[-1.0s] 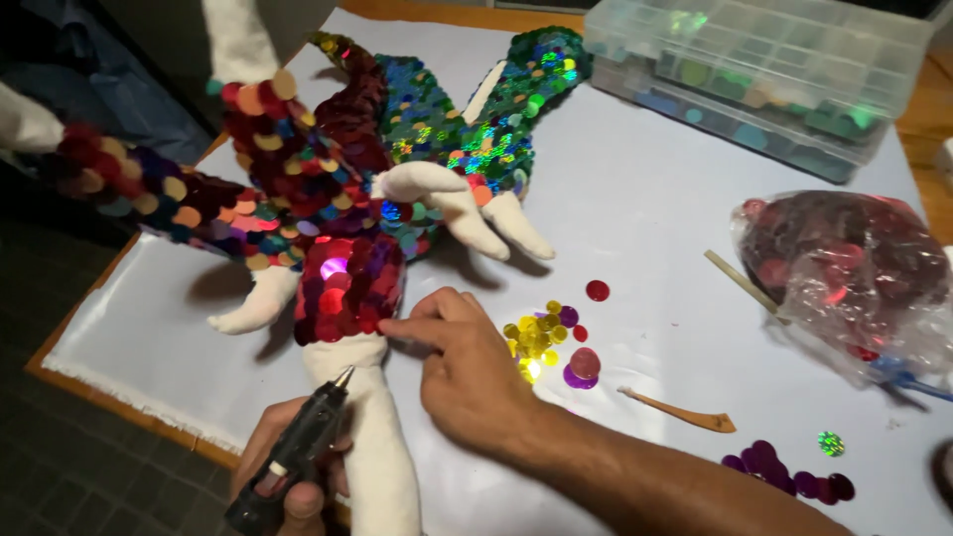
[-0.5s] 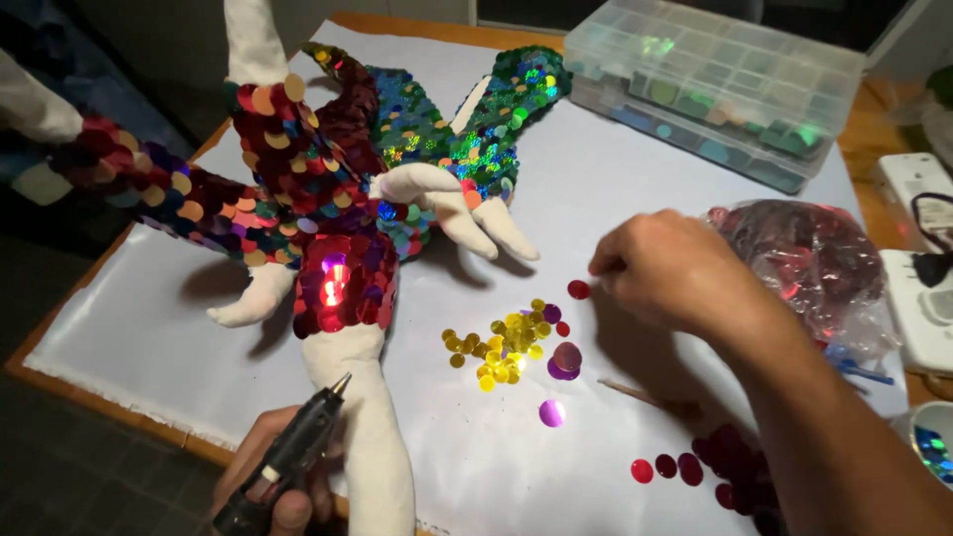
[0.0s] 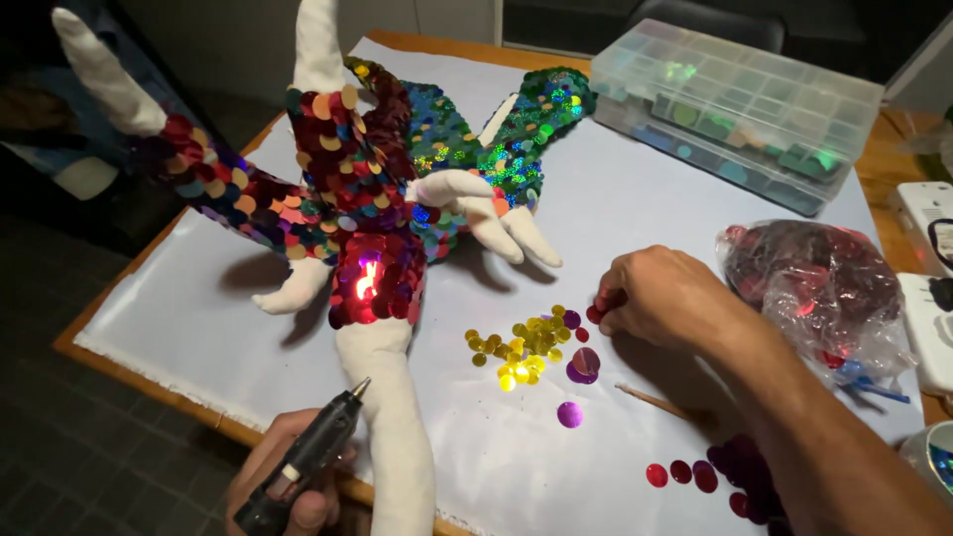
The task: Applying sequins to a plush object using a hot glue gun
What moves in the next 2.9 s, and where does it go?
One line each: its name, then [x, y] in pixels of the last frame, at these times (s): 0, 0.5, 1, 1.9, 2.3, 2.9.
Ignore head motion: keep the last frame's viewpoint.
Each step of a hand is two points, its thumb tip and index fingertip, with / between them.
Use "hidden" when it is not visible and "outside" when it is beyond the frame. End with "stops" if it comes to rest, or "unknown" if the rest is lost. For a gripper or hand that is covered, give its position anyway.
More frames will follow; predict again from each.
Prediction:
black hot glue gun: [305, 459] [317, 459] [333, 448] [336, 466] [312, 478] [318, 435]
large round red sequin: [596, 314] [559, 297] [487, 339] [418, 387] [421, 402] [388, 428]
left hand: [324, 486]/[347, 440] [338, 481]/[355, 438] [358, 489]/[369, 434] [336, 503]/[375, 439] [299, 527]/[356, 464] [363, 444]/[343, 441]
right hand: [609, 329]/[602, 314] [559, 294]/[549, 284] [495, 330]/[494, 338] [428, 387]/[424, 389] [425, 391]/[421, 388] [398, 424]/[402, 399]

